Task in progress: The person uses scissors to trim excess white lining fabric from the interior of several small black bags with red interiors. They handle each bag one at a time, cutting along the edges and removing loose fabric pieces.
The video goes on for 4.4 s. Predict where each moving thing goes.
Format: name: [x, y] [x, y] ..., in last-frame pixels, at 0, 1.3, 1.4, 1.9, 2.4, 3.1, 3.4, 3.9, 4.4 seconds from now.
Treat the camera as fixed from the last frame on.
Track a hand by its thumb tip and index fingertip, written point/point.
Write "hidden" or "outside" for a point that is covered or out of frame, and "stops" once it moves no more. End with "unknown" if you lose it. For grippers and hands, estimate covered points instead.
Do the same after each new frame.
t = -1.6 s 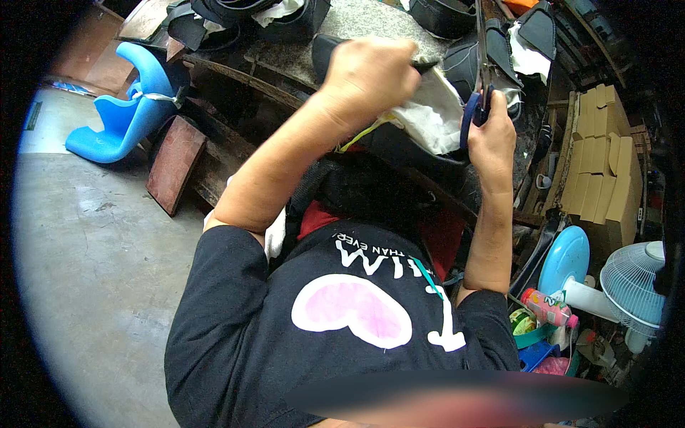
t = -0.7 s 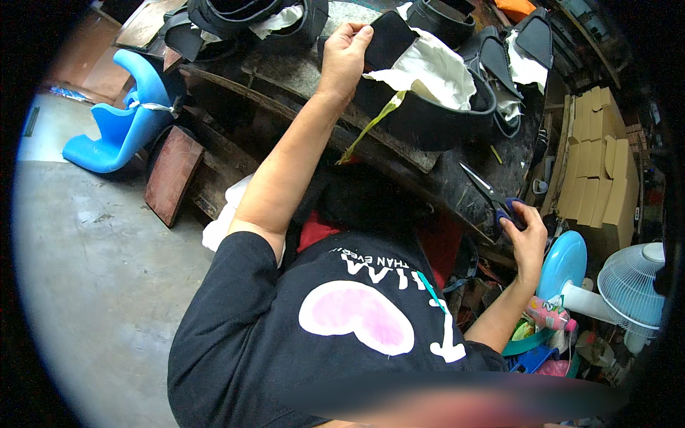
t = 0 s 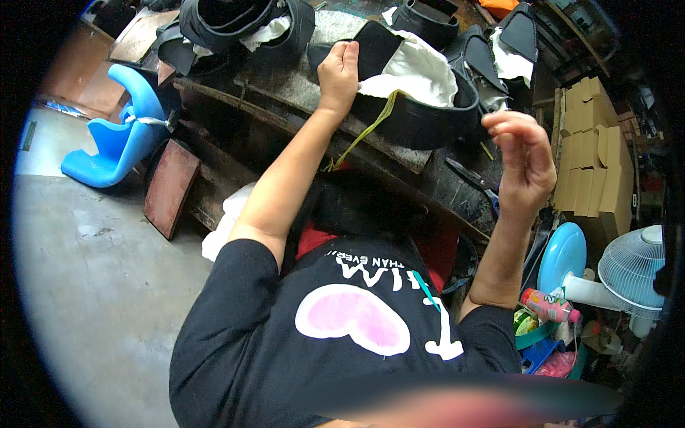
black fabric shell with white lining: [398, 86] [389, 61] [386, 53] [381, 62] [373, 57] stops
black mesh cloth: [364, 205] [364, 205] [364, 205] [364, 205] [364, 205] [344, 211] [344, 210] [339, 208] [346, 225]
left hand: [354, 43]/[354, 52] [389, 24]/[378, 19] [395, 23]/[382, 13] [367, 31]/[371, 24] [349, 186]/[347, 172] [315, 200]/[303, 175] [302, 196]/[296, 189] [296, 201]/[291, 197] [305, 214]/[300, 214]
right hand: [481, 127]/[485, 119] [462, 308]/[463, 304] [511, 268]/[515, 257] [479, 103]/[496, 77] [484, 167]/[491, 145] [443, 214]/[437, 209] [400, 206]/[406, 203] [394, 203]/[400, 203] [390, 227]/[390, 230]

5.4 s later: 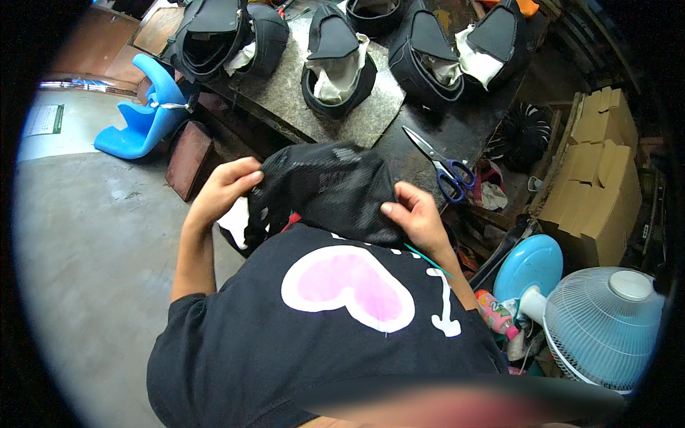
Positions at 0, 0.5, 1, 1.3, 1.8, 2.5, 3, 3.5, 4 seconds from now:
black fabric shell with white lining: [337, 66] [337, 66] [337, 66] [337, 66] [337, 66] [337, 66] [310, 43] [298, 26] [298, 26]
black mesh cloth: [324, 190] [369, 163] [364, 151] [364, 150] [359, 159] [371, 150] stops
left hand: [260, 177]/[259, 182] [319, 147]/[319, 149] [313, 140]/[313, 144] [315, 136]/[314, 139] [280, 80]/[242, 84] [309, 80]/[274, 77] [275, 69]/[279, 49] [386, 40]/[397, 14] [376, 66]/[380, 60]
right hand: [380, 207]/[386, 207] [421, 183]/[426, 182] [425, 167]/[423, 161] [424, 166]/[425, 162] [450, 148]/[440, 160] [450, 179]/[454, 165] [481, 113]/[486, 109] [431, 111]/[439, 99] [418, 90]/[428, 76]

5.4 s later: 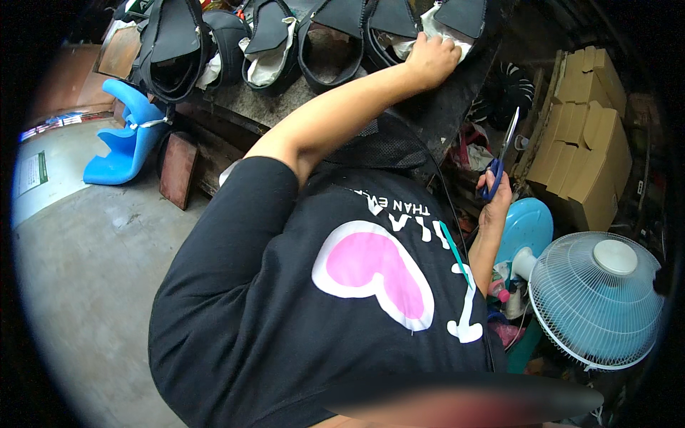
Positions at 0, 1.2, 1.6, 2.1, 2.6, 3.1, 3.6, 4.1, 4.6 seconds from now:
blue-handled scissors: [501, 160] [490, 43] [517, 40] [448, 54] [488, 63] [500, 49] [493, 61] [477, 62] [485, 63]
black fabric shell with white lining: [455, 27] [322, 21] [327, 19] [313, 26] stops
black fabric shell with white lining: hidden [467, 22] [471, 20] [391, 32] [309, 8] [309, 16] [288, 10] stops
black fabric shell with red interior: hidden hidden hidden [468, 24] [468, 24] [468, 24] [463, 42] [450, 44] [450, 52]
left hand: [450, 63]/[454, 49] [315, 49]/[313, 31] [336, 55]/[344, 30] [402, 108]/[409, 61] [321, 76]/[291, 47] [332, 58]/[337, 24] [380, 84]/[386, 51] [327, 68]/[272, 28] [329, 73]/[273, 29]
right hand: [489, 171]/[488, 170] [464, 46]/[473, 60] [487, 47]/[501, 49] [425, 69]/[440, 66] [466, 71]/[473, 72] [477, 52]/[491, 63] [470, 73]/[483, 75] [463, 77]/[474, 76] [468, 73]/[478, 74]

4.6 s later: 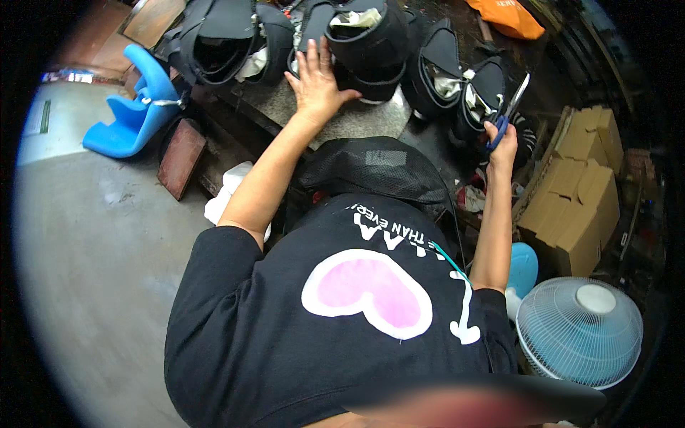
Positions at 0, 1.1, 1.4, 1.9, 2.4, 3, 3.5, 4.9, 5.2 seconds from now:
blue-handled scissors: [506, 116] [502, 143] [479, 126] [467, 118] stops
black fabric shell with white lining: [310, 32] [310, 32] [310, 32] [310, 32] [310, 32] [309, 49] [317, 58] stops
black fabric shell with red interior: [481, 102] [467, 131] [418, 114] [406, 121] [406, 125] [399, 91] [402, 93] [392, 113] [382, 104]
black fabric shell with red interior: hidden hidden hidden hidden hidden hidden hidden [482, 81] [461, 96]
left hand: [358, 96]/[318, 40] [450, 142]/[451, 136] [354, 64]/[368, 75] [375, 104]/[357, 88] [359, 72]/[310, 45] [369, 41]/[342, 21] [364, 88]/[347, 77] [384, 118]/[381, 94] [362, 117]/[376, 112]
right hand: [485, 120]/[493, 122] [490, 136]/[485, 143] [469, 135]/[484, 140] [450, 131]/[460, 120] [449, 123]/[460, 99] [434, 75]/[451, 69] [415, 106]/[426, 90] [479, 68]/[486, 61] [420, 118]/[420, 109]

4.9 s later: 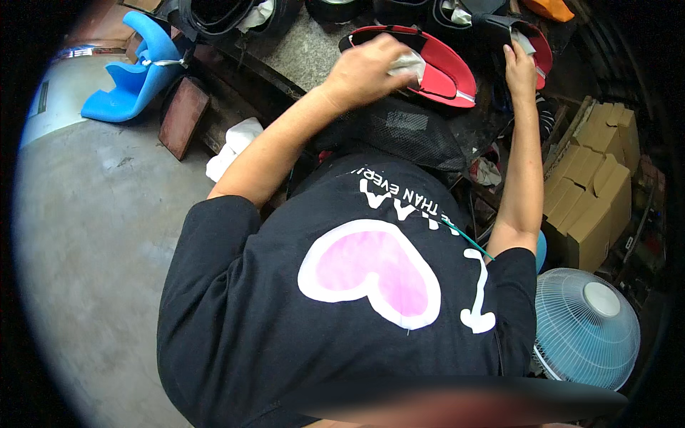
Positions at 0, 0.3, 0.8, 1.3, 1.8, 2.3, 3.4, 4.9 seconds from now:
black fabric shell with red interior: [415, 66] [404, 58] [400, 56] [402, 46] [394, 55] [361, 56] [373, 55] [371, 51]
black fabric shell with red interior: [516, 48] [494, 52] stops
left hand: [403, 75]/[400, 50] [378, 74]/[394, 69] [392, 59]/[382, 51] [434, 129]/[458, 122] [378, 36]/[382, 31] [371, 50]/[376, 38] [370, 51]/[381, 39] [381, 83]/[379, 65]
right hand: [508, 38]/[515, 32] [441, 80]/[441, 71] [415, 95]/[411, 80] [437, 84]/[427, 73] [403, 67]/[420, 64] [399, 57]/[401, 55] [399, 84]/[401, 83] [403, 39]/[402, 31]

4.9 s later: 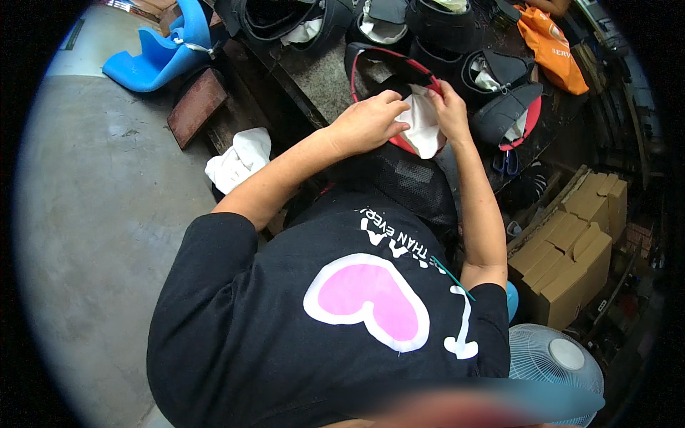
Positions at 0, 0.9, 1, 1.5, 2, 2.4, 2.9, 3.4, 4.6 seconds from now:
black fabric shell with red interior: [398, 96] [379, 96] [377, 94] [380, 95] [381, 94] [381, 95] [383, 95] [391, 95] [392, 91]
left hand: [402, 129]/[404, 112] [379, 120]/[396, 93] [381, 117]/[394, 93] [388, 95]/[385, 78] [392, 95]/[393, 74] [390, 95]/[391, 87] [393, 98]/[394, 83] [397, 105]/[419, 104] [389, 103]/[396, 85]
right hand: [429, 91]/[429, 82] [421, 82]/[427, 75] [409, 89]/[415, 81] [403, 91]/[411, 90] [400, 92]/[410, 89] [407, 104]/[402, 101] [420, 84]/[423, 81] [420, 73]/[429, 68] [430, 84]/[427, 66]

